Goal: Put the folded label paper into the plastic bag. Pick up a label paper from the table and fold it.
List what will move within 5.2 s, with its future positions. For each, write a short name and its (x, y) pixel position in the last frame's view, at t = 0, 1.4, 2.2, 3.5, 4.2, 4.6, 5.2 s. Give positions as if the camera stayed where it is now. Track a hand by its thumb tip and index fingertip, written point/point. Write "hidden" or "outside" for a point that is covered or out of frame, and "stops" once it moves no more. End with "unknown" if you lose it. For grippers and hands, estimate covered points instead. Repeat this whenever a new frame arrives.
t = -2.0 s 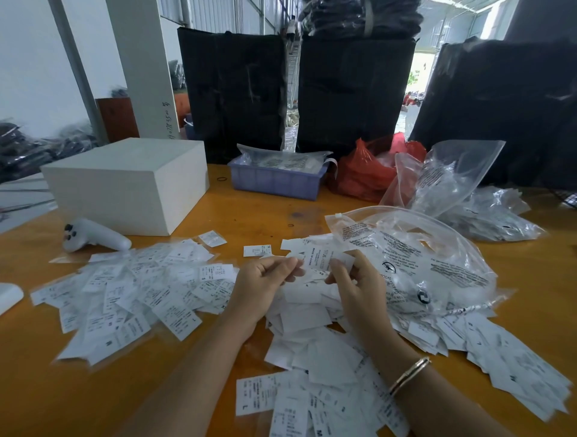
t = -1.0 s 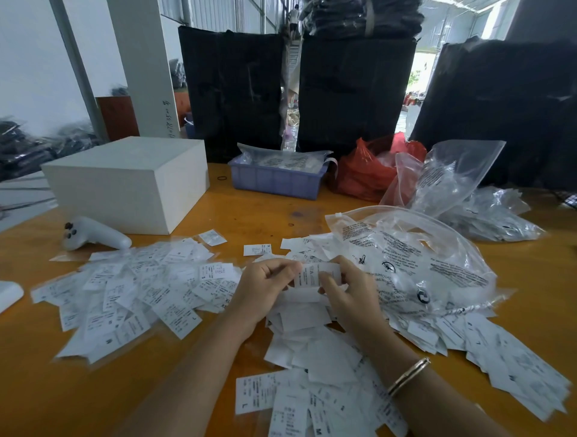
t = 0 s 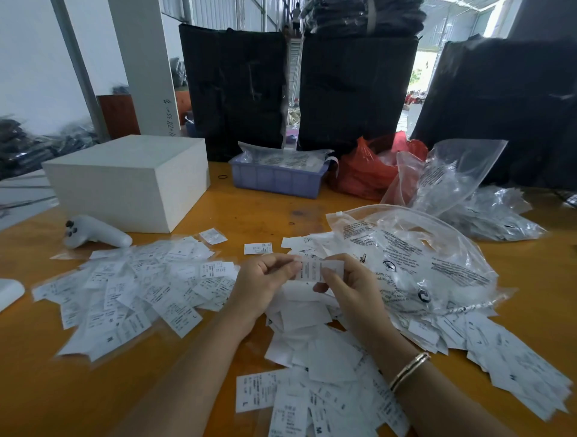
white printed label: (316, 269) (317, 271) (299, 268) hidden hidden hidden hidden
small clear plastic bag: hidden hidden hidden (295, 266) (277, 254) (269, 252) (297, 265)
left hand: (300, 259)/(303, 258) (304, 266)/(307, 262) (303, 265)/(304, 256) (284, 256)/(290, 259) (275, 247)/(279, 250) (256, 238)/(263, 244) (299, 263)/(297, 258)
right hand: (323, 267)/(318, 271) (322, 270)/(317, 273) (306, 277)/(299, 274) (322, 268)/(312, 253) (302, 282)/(299, 264) (309, 284)/(301, 286) (334, 255)/(337, 256)

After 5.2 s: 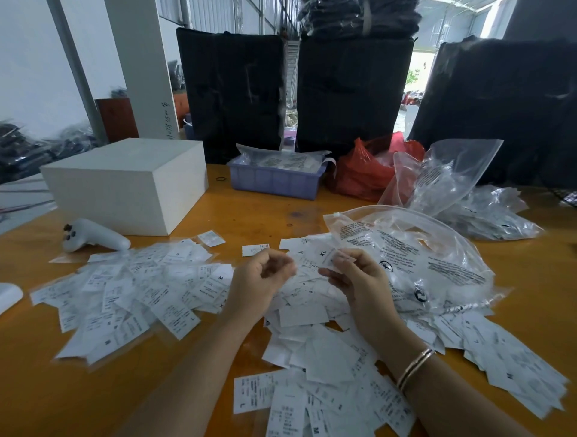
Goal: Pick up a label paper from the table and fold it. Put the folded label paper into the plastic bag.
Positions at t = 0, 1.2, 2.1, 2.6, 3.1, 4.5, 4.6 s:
small clear plastic bag: (294, 266) (296, 272) (280, 278) (207, 261) hidden hidden hidden
white printed label: (328, 259) (315, 263) (280, 280) (207, 260) hidden hidden hidden
left hand: (296, 264)/(294, 259) (302, 272)/(304, 269) (283, 253)/(286, 252) (203, 260)/(204, 250) (277, 278)/(292, 279) (272, 253)/(275, 250) (272, 253)/(275, 251)
right hand: (330, 256)/(333, 257) (321, 263)/(325, 276) (305, 278)/(296, 241) (400, 248)/(399, 243) (407, 236)/(400, 252) (295, 289)/(302, 281) (296, 288)/(300, 283)

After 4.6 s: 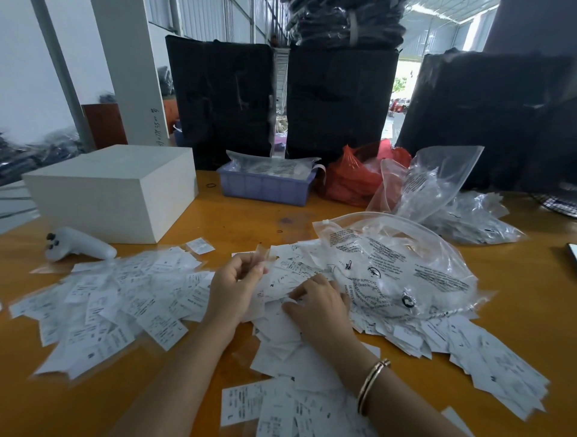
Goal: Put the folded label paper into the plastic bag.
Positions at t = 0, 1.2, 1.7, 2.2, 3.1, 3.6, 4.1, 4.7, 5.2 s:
small clear plastic bag: (261, 270) (275, 276) stops
white printed label: hidden (314, 262) (316, 264) (312, 264) (307, 265) (304, 265) (297, 283) (324, 262) (316, 263)
left hand: (261, 260)/(264, 258) (282, 273)/(283, 256) (284, 277)/(286, 261) (283, 271)/(288, 269) (285, 269)/(282, 261) (286, 270)/(284, 262) (284, 270)/(287, 270) (279, 263)/(285, 265) (286, 269)/(283, 261)
right hand: (285, 295)/(289, 290) (324, 264)/(325, 255) (330, 263)/(327, 257) (327, 264)/(325, 258) (323, 264)/(320, 257) (321, 264)/(319, 258) (309, 274)/(302, 268) (331, 258)/(333, 247) (322, 261)/(324, 252)

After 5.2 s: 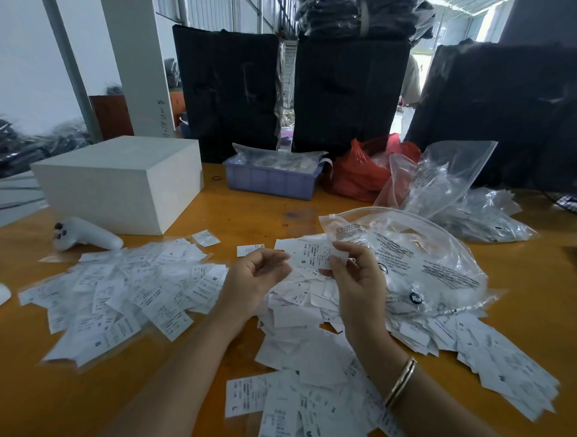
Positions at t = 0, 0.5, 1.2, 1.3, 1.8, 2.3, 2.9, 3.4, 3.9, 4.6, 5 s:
small clear plastic bag: (285, 269) (282, 271) (288, 271) (288, 271) (294, 276) (300, 282) (298, 280) (299, 280) (294, 275) stops
white printed label: (323, 257) (308, 262) (311, 261) (312, 261) (337, 250) (326, 254) (328, 253) (319, 257) (324, 254) (317, 259) (313, 268)
left hand: (292, 262)/(289, 255) (294, 268)/(290, 256) (293, 266)/(294, 263) (294, 266)/(295, 264) (291, 261)/(305, 263) (299, 266)/(310, 269) (295, 267)/(307, 270) (294, 261)/(313, 270) (293, 267)/(303, 264) (296, 271)/(294, 263) (292, 267)/(294, 256)
right hand: (329, 256)/(331, 246) (322, 259)/(321, 253) (324, 260)/(321, 252) (325, 259)/(325, 248) (333, 252)/(331, 252) (319, 256)/(320, 253) (324, 254)/(326, 254) (313, 259)/(314, 257) (319, 257)/(320, 253) (314, 261)/(316, 261) (317, 265)/(310, 276)

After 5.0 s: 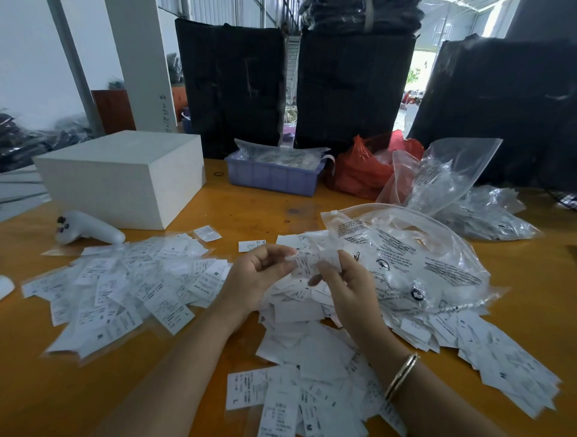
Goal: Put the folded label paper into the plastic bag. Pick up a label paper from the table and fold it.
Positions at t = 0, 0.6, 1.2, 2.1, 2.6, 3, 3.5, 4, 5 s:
small clear plastic bag: (293, 270) (292, 279) (248, 258) hidden hidden hidden hidden hidden hidden
white printed label: (315, 263) (296, 274) (250, 256) hidden hidden hidden hidden hidden hidden
small clear plastic bag: hidden hidden hidden hidden hidden (329, 245) (292, 267) (264, 264) (290, 273)
left hand: (294, 262)/(296, 251) (299, 264)/(295, 253) (245, 240)/(246, 238) (283, 273)/(293, 271) (287, 273)/(297, 273) (290, 265)/(295, 255) (277, 257)/(280, 256) (261, 249)/(267, 241) (295, 265)/(297, 263)
right hand: (319, 260)/(312, 271) (313, 261)/(310, 261) (344, 228)/(332, 223) (394, 244)/(395, 264) (388, 247)/(390, 266) (339, 239)/(336, 240) (310, 267)/(301, 268) (301, 273)/(303, 283) (320, 269)/(327, 236)

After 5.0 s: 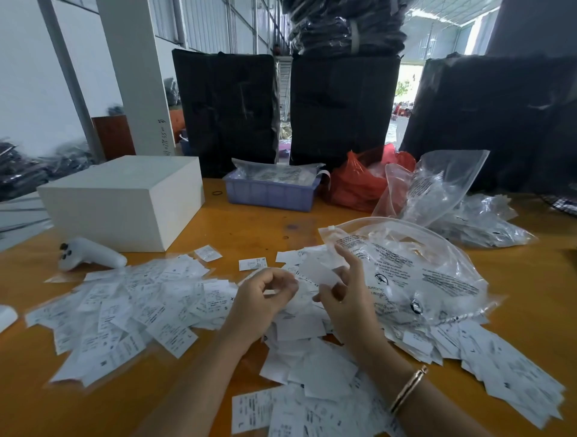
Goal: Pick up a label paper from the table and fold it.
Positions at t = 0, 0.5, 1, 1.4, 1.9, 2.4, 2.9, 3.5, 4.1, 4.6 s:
small clear plastic bag: (290, 290) (289, 293) (292, 297) (298, 302) (301, 302) (303, 302) (305, 304) (304, 304) (306, 307) (310, 308)
white printed label: (318, 272) (316, 281) (311, 286) (322, 270) (314, 279) (318, 276) (325, 276) (323, 278) (326, 275) (323, 278)
left hand: (295, 282)/(297, 280) (294, 277)/(296, 286) (294, 279)/(303, 284) (304, 293)/(304, 296) (308, 290)/(306, 294) (306, 290)/(312, 292) (305, 292)/(314, 294) (307, 292)/(313, 293) (311, 298)/(317, 298) (309, 298)/(318, 303)
right hand: (320, 285)/(325, 252) (336, 284)/(317, 268) (313, 289)/(308, 276) (322, 272)/(317, 279) (313, 280)/(319, 290) (319, 276)/(314, 282) (326, 274)/(325, 286) (326, 275)/(333, 291) (327, 273)/(330, 287) (323, 275)/(324, 287)

